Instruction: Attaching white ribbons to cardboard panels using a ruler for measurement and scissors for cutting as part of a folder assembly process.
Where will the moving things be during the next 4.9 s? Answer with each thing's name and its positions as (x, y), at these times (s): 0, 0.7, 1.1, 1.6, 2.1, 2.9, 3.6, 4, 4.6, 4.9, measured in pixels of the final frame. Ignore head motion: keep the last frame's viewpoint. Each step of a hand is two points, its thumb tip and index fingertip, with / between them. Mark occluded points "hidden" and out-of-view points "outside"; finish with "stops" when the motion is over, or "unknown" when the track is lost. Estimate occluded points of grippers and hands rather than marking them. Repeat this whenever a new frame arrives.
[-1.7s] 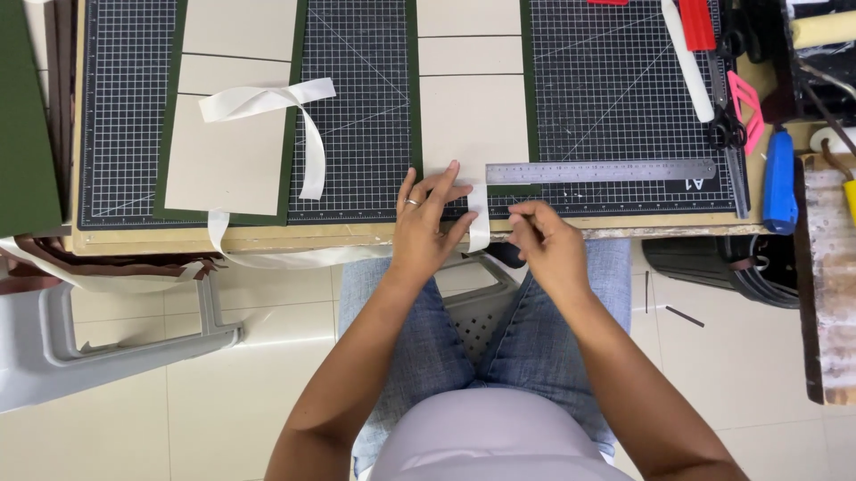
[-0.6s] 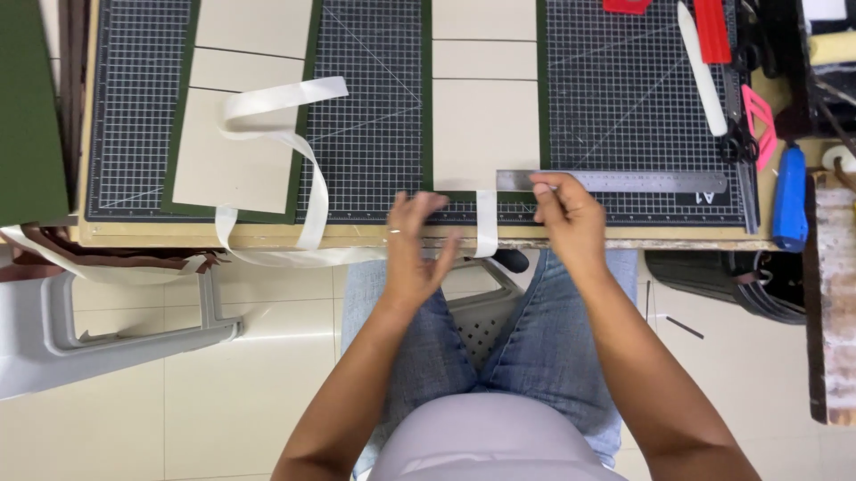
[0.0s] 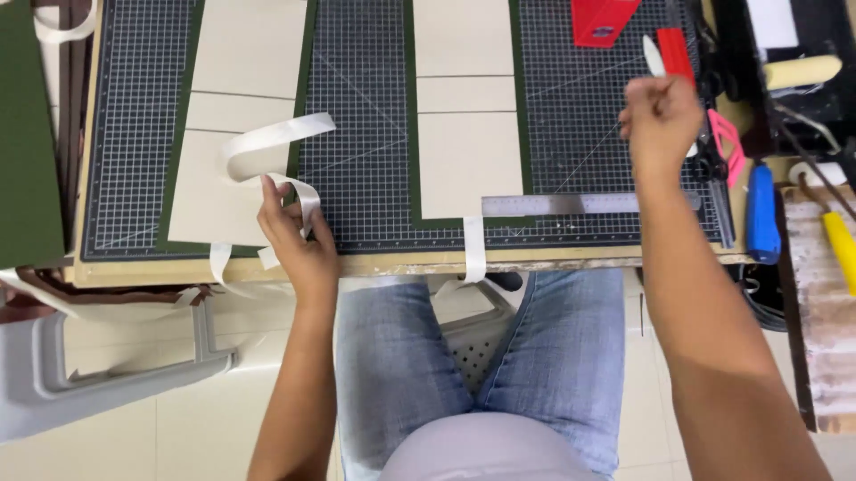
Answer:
steel ruler: (591, 203) (591, 203) (591, 203) (591, 203) (591, 203) (597, 184) stops
white ribbon: (261, 160) (265, 109) (267, 121) stops
piece of clear tape: hidden hidden hidden (624, 5) (608, 34) (542, 130) (471, 232) (474, 218) stops
left hand: (310, 211)/(264, 181) (341, 168)/(297, 132) (343, 173)/(299, 141) (347, 176)/(299, 142) (344, 174)/(306, 146) (420, 228)/(391, 178) (466, 237)/(462, 173) (456, 224)/(416, 162) (459, 221)/(423, 162) (459, 219)/(432, 163)
right hand: (636, 86)/(640, 89) outside outside/(637, 1) (616, 17)/(627, 16) (614, 29)/(611, 42) (558, 182)/(523, 195) (503, 207)/(483, 231) (491, 217)/(490, 212) stops

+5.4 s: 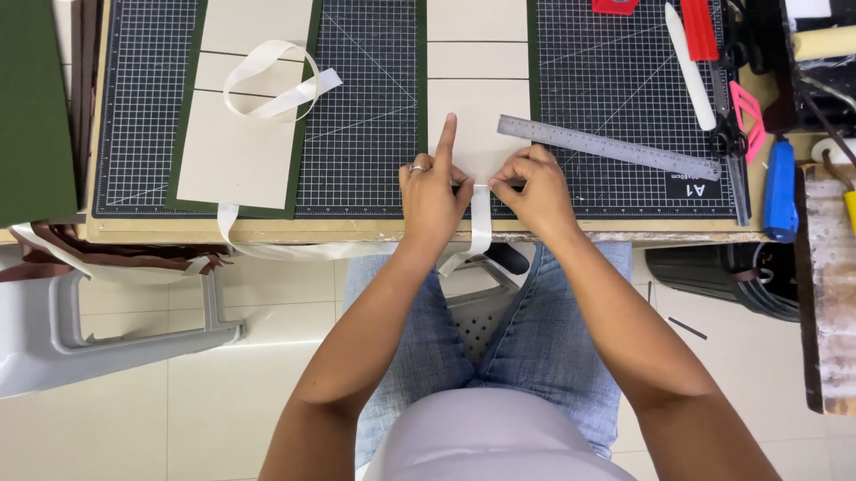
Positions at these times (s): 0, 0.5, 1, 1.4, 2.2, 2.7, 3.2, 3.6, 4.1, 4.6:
green-edged cardboard panel: (477, 67) (477, 67) (477, 67) (477, 67) (477, 67) (477, 67) (477, 67) (475, 60) (446, 73) (432, 142)
steel ruler: (609, 147) (609, 147) (609, 147) (609, 147) (609, 147) (615, 149) (654, 102) stops
white ribbon: (480, 234) (480, 234) (480, 234) (480, 234) (480, 234) (480, 234) (480, 234) (480, 234) (427, 231) (326, 264)
left hand: (467, 185)/(448, 122) (467, 185)/(452, 124) (462, 188)/(418, 121) (463, 186)/(417, 125) (442, 183)/(410, 128) (443, 186)/(414, 129) (407, 177)/(378, 135) (426, 163)/(390, 130) (394, 157)/(332, 121) (246, 304)/(92, 210)
right hand: (495, 185)/(498, 182) (495, 185)/(499, 183) (494, 184)/(515, 158) (486, 183)/(511, 160) (485, 182)/(511, 162) (573, 148)/(584, 135) (643, 102)/(656, 93) (508, 164)/(544, 128) (498, 128)/(510, 71) (443, 125)/(426, 118)

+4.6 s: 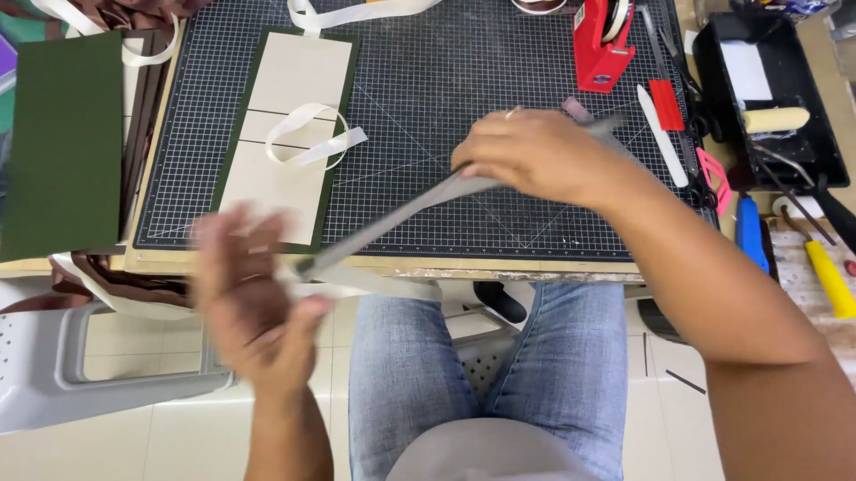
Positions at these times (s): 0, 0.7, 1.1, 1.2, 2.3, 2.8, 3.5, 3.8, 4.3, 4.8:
green-edged cardboard panel: (455, 187) (491, 135) (484, 131) (485, 132) (491, 126) stops
steel ruler: (578, 111) (578, 111) (644, 155) (643, 156) (645, 216) (597, 203) (615, 199) stops
white ribbon: (368, 283) (508, 0) (558, 18) (558, 18) (558, 18) (558, 18) hidden hidden hidden hidden
left hand: (322, 301)/(217, 220) (467, 282)/(457, 229) (472, 251)/(468, 203) (470, 245)/(466, 196) (469, 229)/(461, 186) (480, 225)/(484, 185) (492, 234)/(498, 192) stops
right hand: (470, 171)/(455, 166) (538, 106)/(543, 108) (622, 158)/(640, 142) (627, 173)/(640, 157) (672, 278)/(673, 250) (605, 232)/(601, 207) (613, 224)/(605, 210) (604, 226)/(606, 210) stops

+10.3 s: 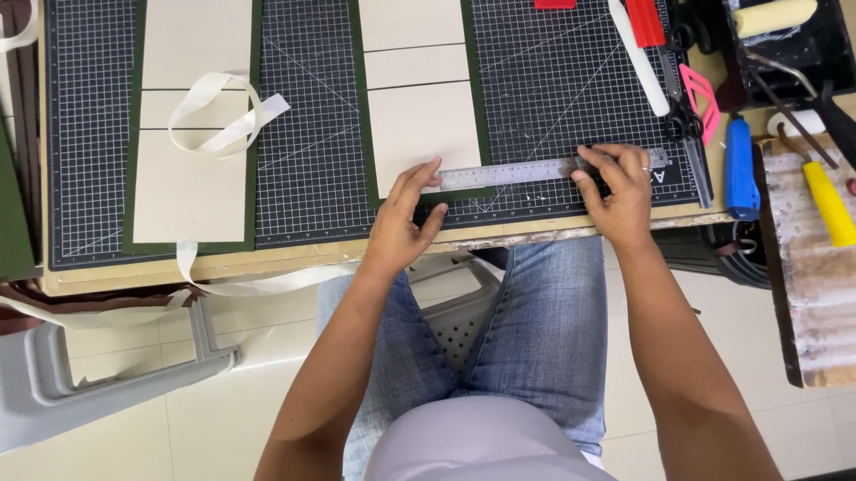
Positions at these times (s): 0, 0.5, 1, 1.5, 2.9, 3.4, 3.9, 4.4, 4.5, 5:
white ribbon: (221, 114) (221, 114) (221, 114) (221, 114) (203, 116) (362, 313) (436, 317) (464, 289) (470, 287) (514, 302)
left hand: (442, 208)/(438, 159) (443, 209)/(439, 160) (441, 209)/(439, 160) (442, 209)/(440, 159) (237, 140)/(188, 97) (386, 343)/(373, 238) (427, 294)/(410, 212) (473, 236)/(497, 218) (465, 236)/(497, 219) (518, 290)/(553, 281)
right hand: (575, 171)/(579, 151) (573, 172)/(575, 155) (573, 171)/(574, 156) (572, 171)/(574, 156) (581, 167)/(589, 148) (418, 308)/(396, 236) (473, 273)/(465, 269) (449, 327)/(445, 309) (476, 315)/(481, 272) (816, 122)/(793, 146)

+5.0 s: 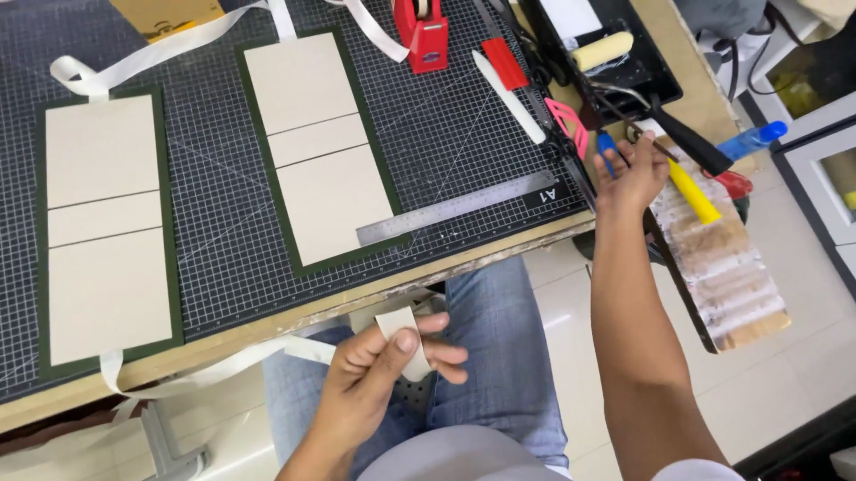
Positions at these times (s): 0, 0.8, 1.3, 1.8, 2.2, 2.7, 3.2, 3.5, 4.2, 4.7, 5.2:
white ribbon: (401, 350) (411, 292) (391, 291) (369, 325) (340, 367) (341, 376) (346, 373) (341, 368) (340, 366) (344, 361) (348, 361)
long brown glue brush: (634, 126) (617, 8) (607, 14) (529, 187) (417, 378) (387, 415) (372, 392) (388, 376) (397, 367) (386, 366) (423, 330)
left hand: (410, 337)/(446, 319) (422, 294)/(448, 278) (402, 293)/(419, 267) (382, 316)/(392, 297) (360, 347)/(357, 309) (364, 349)/(357, 320) (364, 350)/(359, 320) (357, 345)/(355, 315) (352, 344)/(360, 318) (354, 341)/(361, 318) (359, 340)/(367, 316)
right hand: (654, 132)/(647, 153) (612, 1)/(608, 17) outside/(606, 14) (567, 182)/(566, 188) (437, 339)/(428, 323) (412, 356)/(405, 338) (386, 335)/(387, 326) (394, 332)/(394, 323) (420, 322)/(412, 311) (398, 319)/(390, 311) (430, 296)/(426, 293)

